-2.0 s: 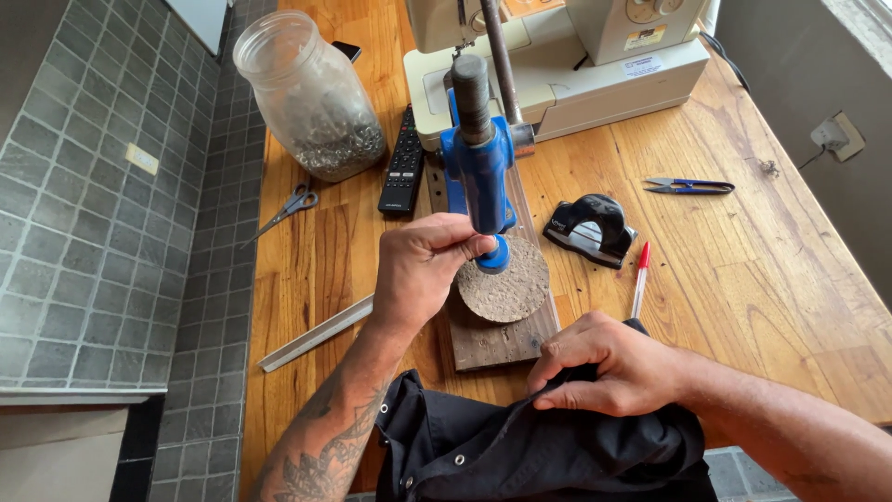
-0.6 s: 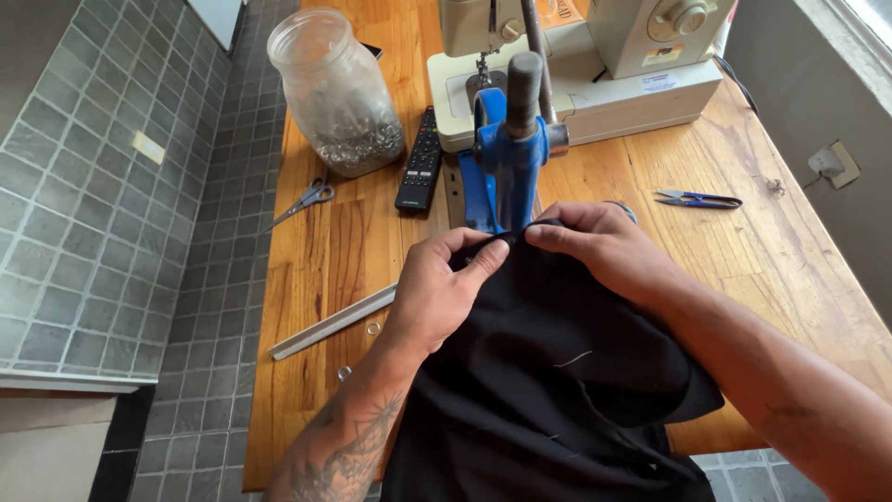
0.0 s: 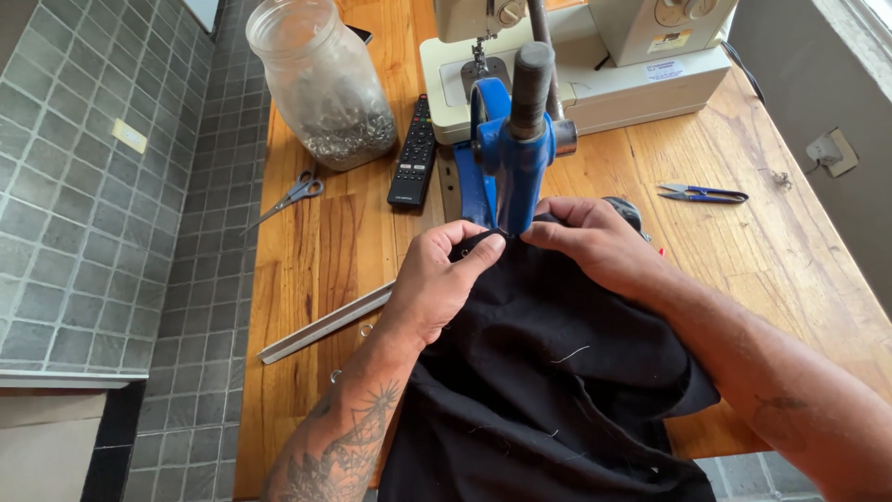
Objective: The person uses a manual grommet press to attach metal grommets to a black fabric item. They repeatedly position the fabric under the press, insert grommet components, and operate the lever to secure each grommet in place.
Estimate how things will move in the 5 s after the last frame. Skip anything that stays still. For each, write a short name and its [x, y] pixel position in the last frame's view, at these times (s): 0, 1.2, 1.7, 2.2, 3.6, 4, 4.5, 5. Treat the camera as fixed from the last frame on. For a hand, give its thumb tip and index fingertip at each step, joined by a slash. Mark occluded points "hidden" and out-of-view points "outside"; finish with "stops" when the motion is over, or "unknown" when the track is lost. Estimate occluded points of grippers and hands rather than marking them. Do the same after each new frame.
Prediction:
black fabric garment: [544, 376] [538, 390] [538, 387] [539, 388] [542, 386] [540, 393] [545, 438] [553, 447]
metal lever of the blue grommet press: [539, 31] [529, 3] hidden hidden hidden [545, 39] stops
small metal grommet: hidden hidden hidden hidden [509, 235] [503, 260] [473, 384] [462, 430]
left hand: [502, 235]/[503, 240] [512, 244]/[509, 232] [514, 236]/[505, 215] [514, 250]/[503, 217] [512, 255]/[495, 205] [510, 278]/[497, 224] [470, 414]/[461, 340] [461, 466]/[446, 412]
right hand: [520, 232]/[524, 243] [549, 7]/outside unknown

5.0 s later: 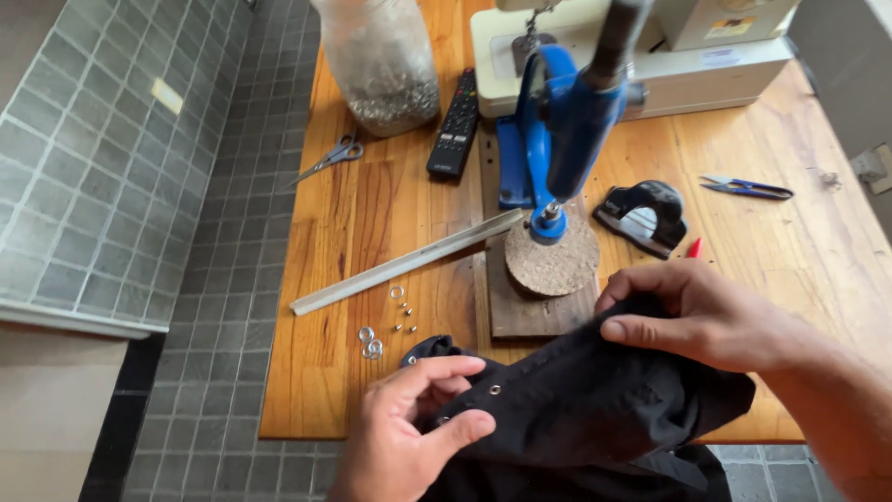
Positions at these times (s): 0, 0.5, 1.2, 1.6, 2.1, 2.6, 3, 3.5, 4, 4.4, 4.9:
black fabric garment: [585, 411] [548, 428] [562, 413] [579, 401] [586, 400] [570, 367] [566, 353] [563, 345] stops
small metal grommet: [495, 389] [486, 471] [520, 420] [524, 411] [525, 388] hidden hidden hidden hidden hidden hidden
small metal grommet: [397, 328] [355, 354] [479, 250] [553, 206] [554, 208] [554, 208] [554, 208] hidden hidden hidden hidden
left hand: [493, 422]/[481, 371] [394, 336]/[397, 328] [474, 251]/[473, 248] [554, 208]/[551, 185] [560, 265]/[545, 254] [538, 271]/[553, 262] [546, 208]/[544, 220] [539, 200]/[538, 219] [548, 195]/[545, 204] [542, 199]/[535, 209] [553, 208]/[547, 201]
right hand: [606, 331]/[601, 332] [596, 362]/[595, 357] [589, 353]/[585, 352] [593, 351]/[594, 344] [597, 330]/[597, 326] [586, 264]/[584, 270] [559, 213]/[562, 221] [556, 200]/[561, 212] [552, 200]/[561, 213] [550, 206]/[562, 216] [553, 213]/[563, 213]

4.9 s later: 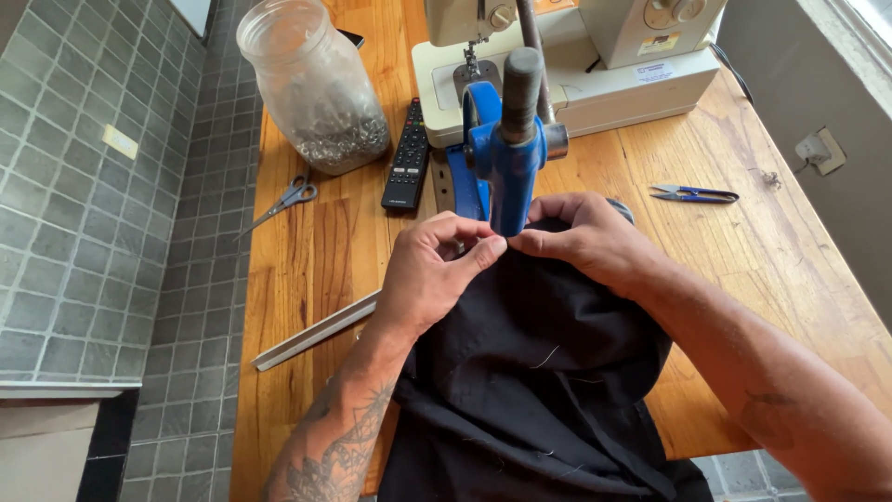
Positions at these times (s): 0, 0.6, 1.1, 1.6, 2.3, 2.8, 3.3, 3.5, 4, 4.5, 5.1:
black fabric garment: [530, 376] [528, 377] [530, 380] [527, 384] [525, 388] [520, 386] [524, 389] [525, 386] [540, 430] [541, 466] [512, 479]
metal lever of the blue grommet press: [530, 31] [530, 31] [547, 17] [602, 90] [600, 261] [595, 240] [538, 37] [528, 39] stops
small metal grommet: hidden hidden hidden hidden hidden hidden [502, 242] [503, 249] [484, 346] [505, 448] [517, 458]
small metal grommet: hidden hidden hidden hidden hidden hidden hidden hidden hidden [354, 386] [434, 310]
left hand: [504, 242]/[499, 234] [511, 253]/[501, 230] [508, 250]/[503, 232] [509, 247]/[504, 226] [489, 258]/[488, 254] [493, 251]/[495, 254] [489, 253]/[490, 250] [484, 253]/[492, 240] [469, 337]/[484, 339] [497, 471]/[503, 437] [366, 376]/[363, 370]
right hand: [506, 246]/[516, 244] [506, 223]/[508, 218] outside outside outside/[800, 501] outside outside [557, 38]/[506, 38] [586, 363]/[572, 340] [569, 408]/[558, 395] [557, 414]/[550, 408]

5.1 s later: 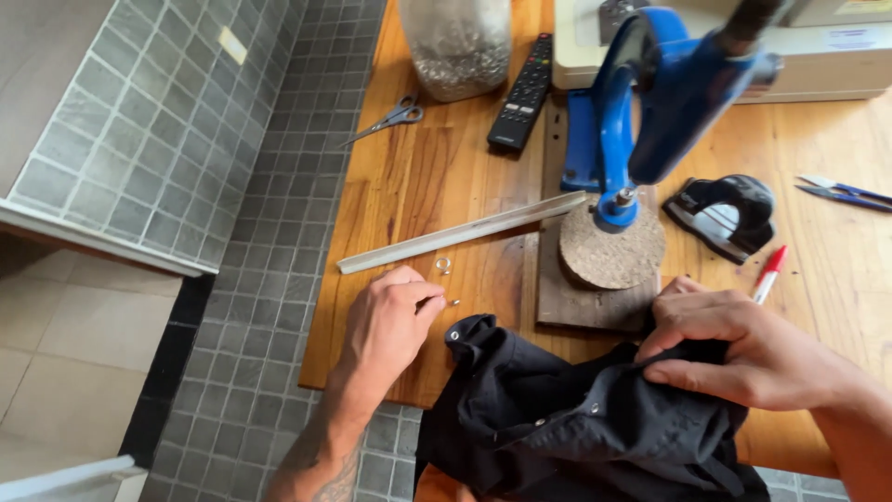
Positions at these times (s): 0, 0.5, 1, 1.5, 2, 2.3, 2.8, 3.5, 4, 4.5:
black fabric garment: [585, 425] [624, 413] [622, 407] [631, 371] [626, 340] [620, 330] [616, 330] [615, 341] [612, 341] [608, 346]
small metal grommet: [595, 407] [600, 391] [601, 389] hidden hidden hidden hidden hidden hidden hidden
small metal grommet: [545, 242] [638, 189] [632, 196] [632, 194] [632, 194] hidden hidden hidden hidden hidden
left hand: [443, 300]/[441, 294] [634, 183]/[635, 173] [626, 187]/[623, 182] [626, 301]/[618, 299] [619, 215]/[618, 217] [616, 188]/[611, 200] [615, 190]/[606, 211] [626, 200]/[625, 182] [634, 204]/[629, 186] [635, 196]/[630, 178]
right hand: [651, 376]/[642, 370] [655, 361]/[656, 354] [653, 362]/[654, 352] [679, 285]/[668, 289] [638, 238]/[644, 234] [644, 193]/[639, 207] [630, 178]/[625, 197] [633, 196]/[639, 198] [776, 31]/[761, 34] unknown

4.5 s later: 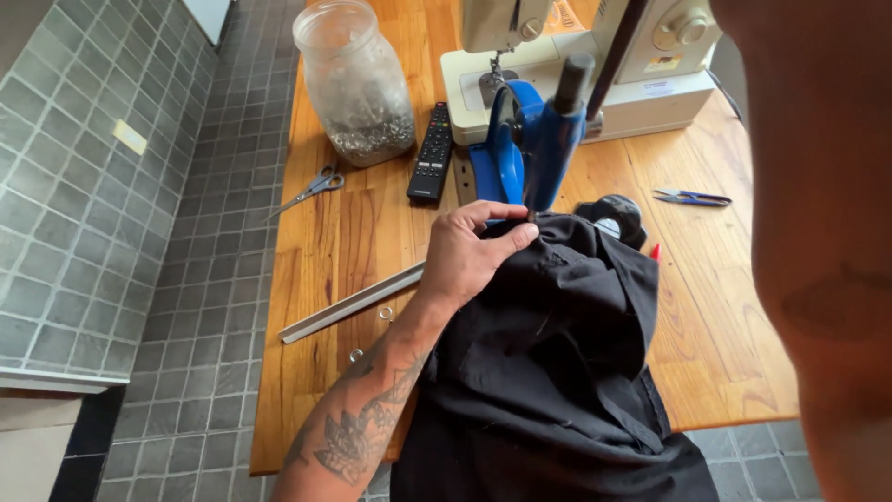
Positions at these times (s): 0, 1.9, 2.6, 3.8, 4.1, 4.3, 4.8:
black fabric garment: [544, 363] [545, 368] [569, 399] [536, 427] [550, 413] [560, 413] [565, 402]
small metal grommet: hidden hidden hidden [474, 409] [477, 404] [479, 398] [482, 388]
small metal grommet: hidden [530, 227] [524, 326] [512, 381] [518, 376] [522, 370] [524, 362]
small metal grommet: hidden hidden hidden hidden hidden [509, 214] [533, 225]
left hand: [536, 230]/[529, 216] [520, 231]/[522, 225] [519, 311]/[524, 316] [407, 355]/[403, 340] [438, 303]/[439, 301] [513, 231]/[508, 208] [528, 222]/[521, 204]

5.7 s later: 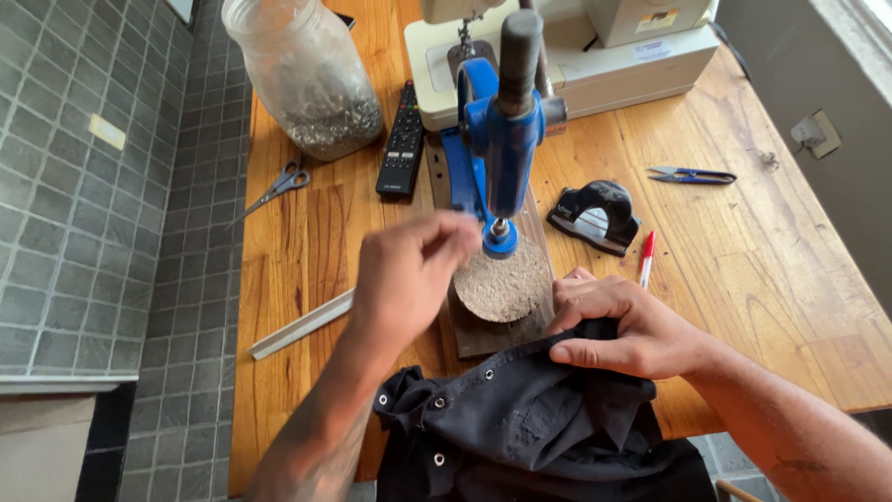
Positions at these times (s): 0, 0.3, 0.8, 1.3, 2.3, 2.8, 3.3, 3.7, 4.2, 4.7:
black fabric garment: [530, 425] [530, 410] [517, 374] stops
metal lever of the blue grommet press: [539, 56] [539, 56] [539, 56] [539, 56] outside [515, 25] [525, 175] [575, 216] [570, 199] [549, 14]
left hand: [484, 240]/[488, 235] [515, 330]/[516, 317] [490, 231]/[492, 232] [484, 227]/[488, 242] [504, 234]/[500, 222] [504, 229]/[497, 213] [497, 239]/[473, 201] stops
right hand: [549, 356]/[551, 353] [546, 319]/[552, 322] [506, 237]/[513, 245] [500, 219]/[511, 237] outside unknown

